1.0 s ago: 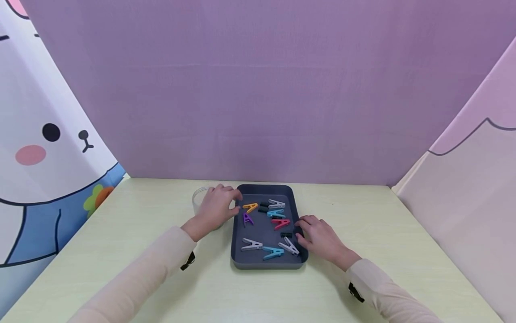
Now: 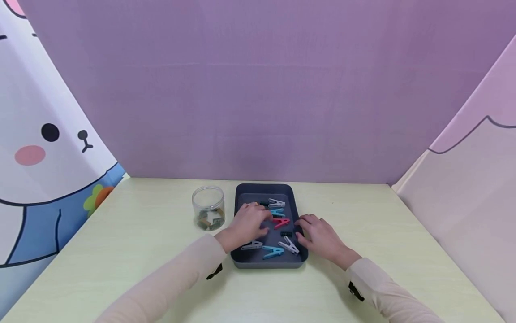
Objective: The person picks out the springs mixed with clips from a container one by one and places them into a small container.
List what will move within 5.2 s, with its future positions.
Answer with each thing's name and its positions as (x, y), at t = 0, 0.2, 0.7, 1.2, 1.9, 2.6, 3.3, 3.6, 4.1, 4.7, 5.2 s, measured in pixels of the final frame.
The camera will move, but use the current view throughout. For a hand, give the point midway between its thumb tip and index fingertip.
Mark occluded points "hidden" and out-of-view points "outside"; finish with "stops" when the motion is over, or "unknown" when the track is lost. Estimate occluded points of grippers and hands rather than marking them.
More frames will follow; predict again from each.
small black spring: (286, 233) (286, 233) (286, 233) (286, 233) (286, 233) (286, 233) (276, 222) (267, 216) (251, 205) (230, 192) (214, 190)
left hand: (269, 226) (273, 228) (281, 232) (283, 234) (284, 235) (283, 234) (274, 223) (265, 219) (249, 207) (226, 193) (210, 191)

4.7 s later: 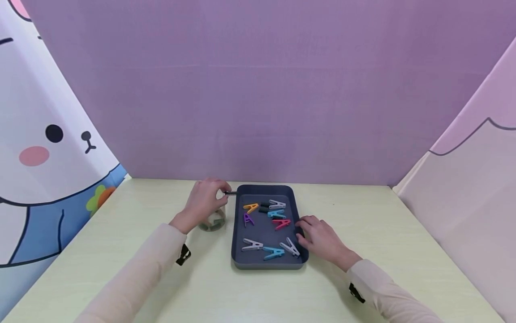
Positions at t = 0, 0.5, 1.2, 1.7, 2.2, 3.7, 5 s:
small black spring: (231, 193) (215, 191) (208, 194) hidden hidden hidden hidden
left hand: (227, 194) (211, 192) (208, 195) (208, 194) (220, 192) (257, 214) (262, 211)

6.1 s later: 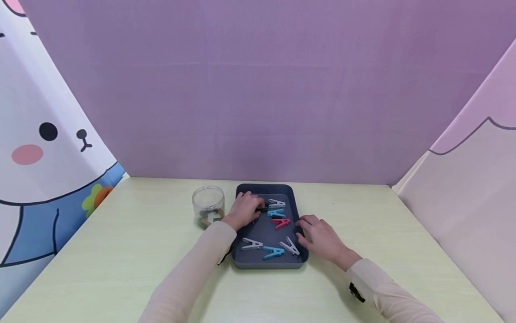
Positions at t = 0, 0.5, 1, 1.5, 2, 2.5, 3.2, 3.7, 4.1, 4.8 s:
small black spring: (263, 209) (260, 207) (257, 205) (252, 202) (239, 197) (221, 190) (207, 195) hidden hidden hidden
left hand: (261, 210) (259, 208) (257, 206) (250, 205) (235, 199) (217, 192) (203, 195) (203, 195) (203, 194) (217, 190)

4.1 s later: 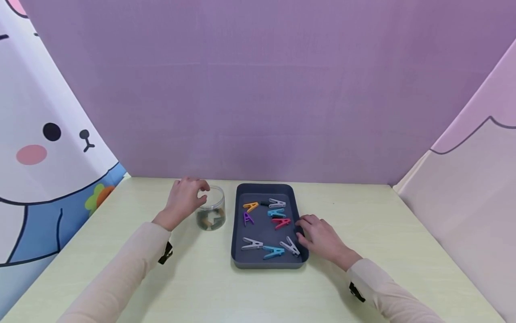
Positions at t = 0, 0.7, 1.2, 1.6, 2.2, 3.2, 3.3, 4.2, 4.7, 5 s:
left hand: (204, 194) (219, 189) (235, 197) (251, 207) (263, 212) (273, 216) (273, 216) (274, 219) stops

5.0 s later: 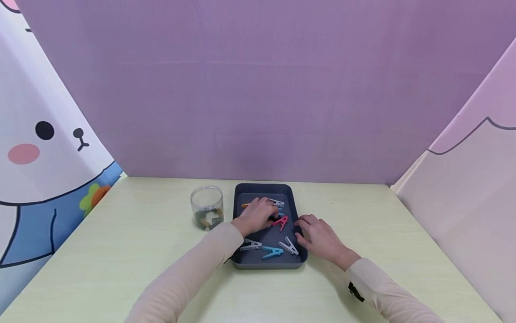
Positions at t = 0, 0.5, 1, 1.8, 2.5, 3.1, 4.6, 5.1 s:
small black spring: (275, 218) (275, 218) (274, 219) (268, 214) (246, 199) (220, 187) hidden hidden
left hand: (273, 222) (272, 222) (271, 221) (265, 215) (244, 201) (216, 189) (207, 194) (215, 190)

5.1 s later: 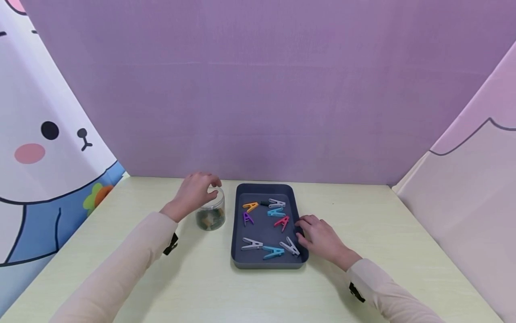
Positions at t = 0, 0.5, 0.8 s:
left hand: (216, 189) (234, 190) (246, 195)

